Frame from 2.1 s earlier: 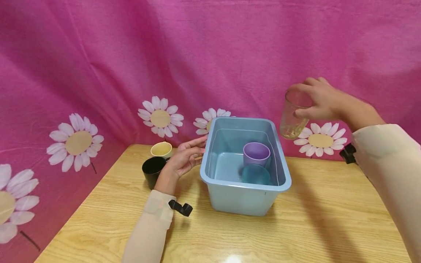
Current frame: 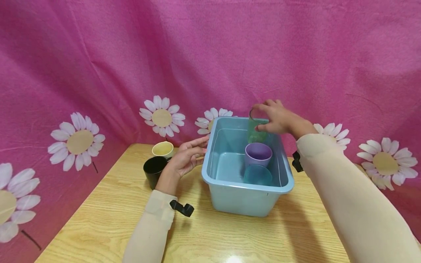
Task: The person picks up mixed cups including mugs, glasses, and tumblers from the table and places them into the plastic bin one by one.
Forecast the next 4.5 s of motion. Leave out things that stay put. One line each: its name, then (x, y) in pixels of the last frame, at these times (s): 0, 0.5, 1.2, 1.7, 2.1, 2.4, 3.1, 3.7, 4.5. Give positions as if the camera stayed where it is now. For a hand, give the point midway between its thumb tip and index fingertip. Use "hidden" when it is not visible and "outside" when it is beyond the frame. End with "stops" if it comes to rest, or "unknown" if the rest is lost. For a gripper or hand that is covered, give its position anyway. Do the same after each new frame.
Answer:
translucent yellow-green tumbler: (258, 126) (259, 129) (258, 132) (257, 134) (256, 136) stops
right hand: (254, 119) (254, 126) (253, 129) (253, 132) (252, 134) (251, 135) (250, 138) stops

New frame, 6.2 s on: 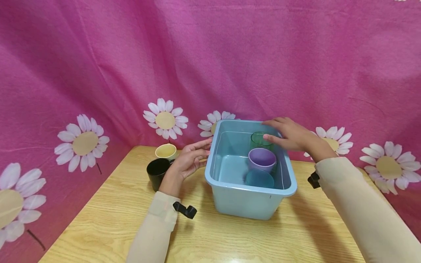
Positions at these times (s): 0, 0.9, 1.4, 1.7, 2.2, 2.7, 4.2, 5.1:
left hand: (214, 145) (214, 144) (214, 144) (214, 144) (214, 145) (214, 145) (198, 140) (183, 158)
right hand: (264, 131) (280, 132) (282, 140) (282, 142) (283, 146) stops

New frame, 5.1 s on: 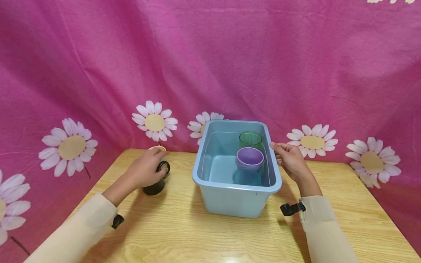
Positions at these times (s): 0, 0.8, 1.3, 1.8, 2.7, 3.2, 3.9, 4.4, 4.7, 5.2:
black mug: (154, 180) (156, 178) (155, 179) (155, 179) (159, 169) (160, 158) (166, 149) (168, 143) (169, 139) (179, 134)
left hand: (172, 159) (166, 172) (165, 172) (166, 175) (170, 167) (170, 158) (176, 150) (179, 144) (179, 141) (190, 137)

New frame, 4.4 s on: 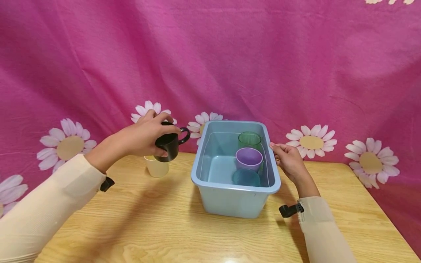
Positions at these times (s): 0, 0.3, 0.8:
black mug: (166, 143) (167, 140) (178, 134)
left hand: (178, 145) (178, 141) (189, 137)

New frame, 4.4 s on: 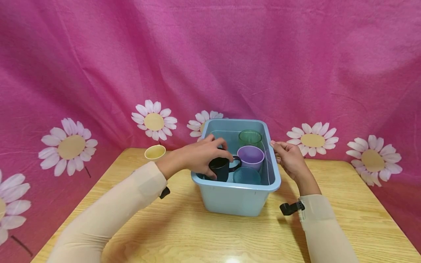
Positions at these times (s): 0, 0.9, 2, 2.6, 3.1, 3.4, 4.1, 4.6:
left hand: (228, 169) (228, 174) (227, 176) (227, 175) (228, 171) (227, 161) (202, 145) (185, 147)

